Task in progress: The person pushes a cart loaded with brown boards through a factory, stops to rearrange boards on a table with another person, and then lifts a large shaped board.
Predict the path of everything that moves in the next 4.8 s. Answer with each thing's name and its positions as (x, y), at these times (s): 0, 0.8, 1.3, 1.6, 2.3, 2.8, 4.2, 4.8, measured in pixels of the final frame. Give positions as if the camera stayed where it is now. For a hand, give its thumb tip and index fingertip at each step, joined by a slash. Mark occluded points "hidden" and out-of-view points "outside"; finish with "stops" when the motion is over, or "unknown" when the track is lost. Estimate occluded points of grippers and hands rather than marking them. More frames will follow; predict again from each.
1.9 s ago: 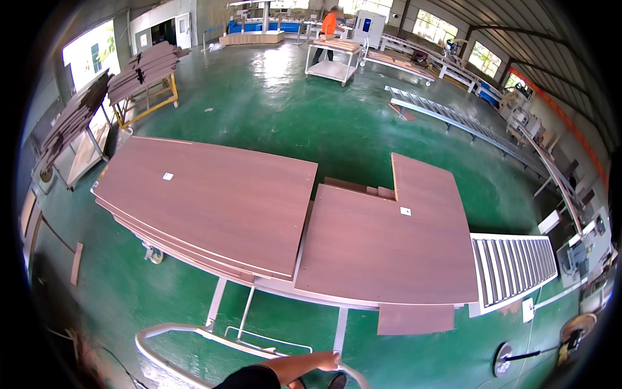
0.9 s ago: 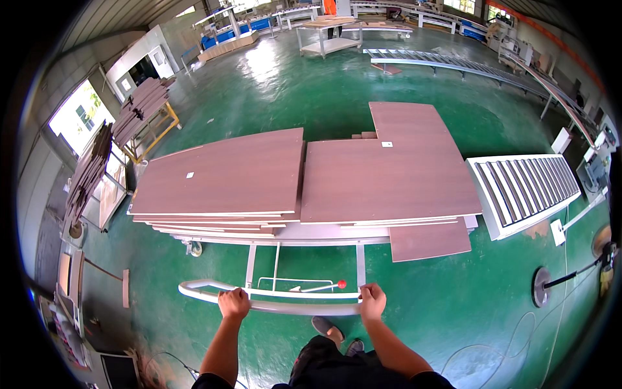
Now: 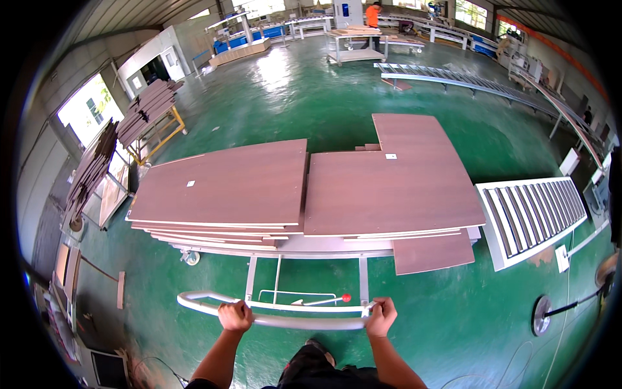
wheeled metal cart loaded with brown boards: (305, 204) (312, 170) (313, 150) (319, 138) (316, 117) (308, 97) (301, 68) (301, 63)
left hand: (245, 307)/(244, 312) (272, 247)/(270, 252) (288, 213)/(286, 219) (299, 192)/(297, 199) (295, 163)/(293, 168) (281, 133)/(279, 138) (281, 93)/(280, 97) (273, 85)/(272, 89)
right hand: (379, 306)/(375, 302) (395, 232)/(391, 232) (395, 197)/(392, 197) (397, 179)/(395, 180) (384, 151)/(382, 152) (363, 123)/(361, 124) (338, 86)/(338, 88) (320, 78)/(321, 80)

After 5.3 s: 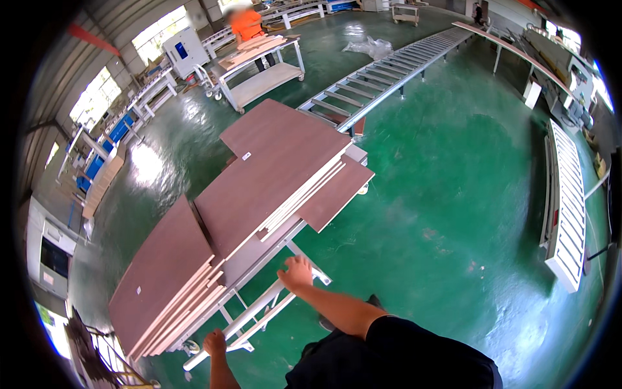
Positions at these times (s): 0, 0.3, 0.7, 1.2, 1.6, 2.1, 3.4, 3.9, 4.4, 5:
wheeled metal cart loaded with brown boards: (214, 245) (204, 233) (196, 220) (186, 202) (185, 195) (188, 196) (189, 197) (191, 197) (190, 193) (190, 193)
left hand: (215, 332)/(217, 338) (200, 323)/(200, 327) (182, 306)/(184, 312) (173, 274)/(174, 281) (173, 271)/(173, 275) (176, 278)/(175, 279) (200, 309)/(200, 309) (205, 297)/(204, 297) stops
right hand: (283, 273)/(288, 267) (264, 267)/(281, 260) (247, 257)/(257, 251) (234, 225)/(245, 223) (233, 214)/(237, 217) (234, 219)/(239, 222) (266, 220)/(270, 217) (280, 212)/(285, 213) (278, 204)/(282, 205) (277, 206)/(280, 210)

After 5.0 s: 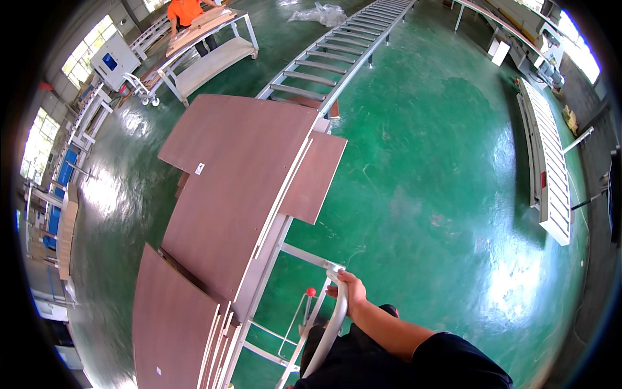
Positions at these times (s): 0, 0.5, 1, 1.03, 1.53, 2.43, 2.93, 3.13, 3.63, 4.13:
wheeled metal cart loaded with brown boards: (202, 284) (202, 285) (210, 285) (213, 286) (222, 273) (205, 345) stops
left hand: (282, 378)/(278, 378) (281, 386)/(278, 386) (283, 358)/(281, 361) (287, 350)/(284, 354) (320, 306)/(304, 318) (360, 124)/(355, 129) (333, 119)/(327, 125) (326, 121)/(317, 129) (314, 145)/(304, 150) (314, 147)/(306, 155)
right hand: (341, 277)/(337, 273) (333, 282)/(330, 275) (322, 282)/(322, 280) (320, 286)/(321, 282) (382, 217)/(380, 219) (442, 143)/(441, 146) (407, 68)/(407, 70) (390, 72)/(390, 74) (363, 84)/(368, 89) (355, 85)/(356, 90)

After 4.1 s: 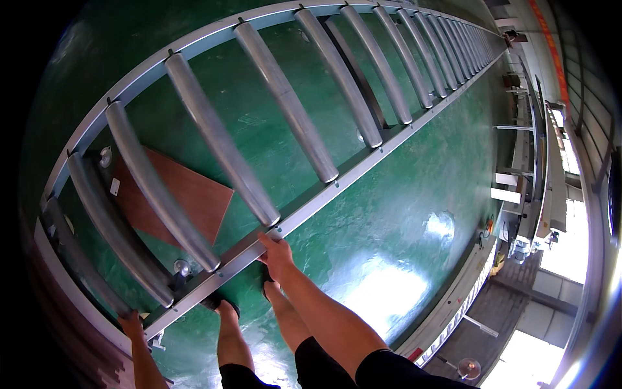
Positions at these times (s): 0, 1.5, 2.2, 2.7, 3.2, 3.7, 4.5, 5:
left hand: (133, 312)/(122, 313) (131, 314)/(121, 311) (175, 379)/(176, 376) outside outside outside outside unknown
right hand: (261, 235)/(261, 237) (261, 234)/(260, 237) (347, 326)/(347, 324) (366, 278)/(360, 277) (363, 339)/(361, 336) (345, 353)/(342, 345) outside unknown

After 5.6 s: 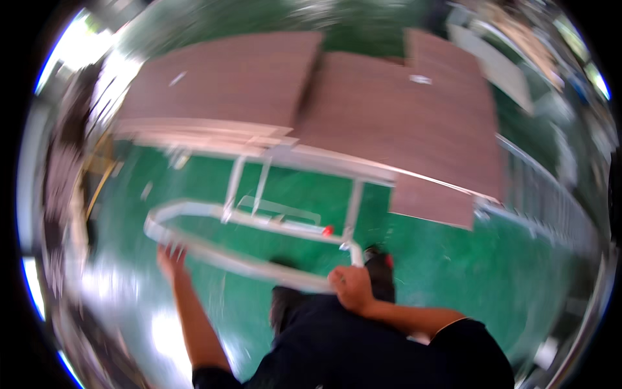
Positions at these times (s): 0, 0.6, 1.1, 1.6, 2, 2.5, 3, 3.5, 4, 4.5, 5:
wheeled metal cart loaded with brown boards: (296, 122) (300, 129) (299, 118) (297, 115) (297, 108) (299, 112) (299, 118) (299, 116) (298, 120) stops
left hand: (161, 247)/(165, 241) (169, 224)/(172, 231) (171, 214)/(177, 221) (167, 208)/(175, 212) (170, 204)/(176, 204) (175, 210)/(180, 212) stops
right hand: (335, 279)/(337, 280) (348, 277)/(346, 272) (342, 269)/(340, 268) (330, 268)/(328, 273) (327, 262)/(327, 268) (340, 262)/(340, 266) (339, 263)/(338, 267) (341, 262)/(341, 266) (339, 262)/(338, 266) (341, 262)/(341, 266) (345, 261)/(342, 264)

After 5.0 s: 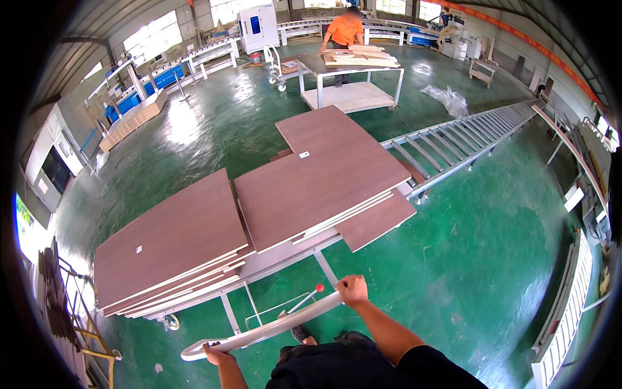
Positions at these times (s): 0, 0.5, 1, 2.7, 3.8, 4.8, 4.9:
left hand: (204, 343)/(209, 344) (204, 345)/(209, 344) (201, 345)/(209, 342) (433, 203)/(429, 205) (442, 158)/(438, 160) (418, 140)/(418, 143) (415, 137)/(414, 140)
right hand: (341, 283)/(342, 288) (341, 284)/(343, 288) (342, 283)/(344, 284) (500, 254)/(498, 256) (483, 137)/(483, 139) (462, 113)/(462, 116) (467, 117)/(467, 120)

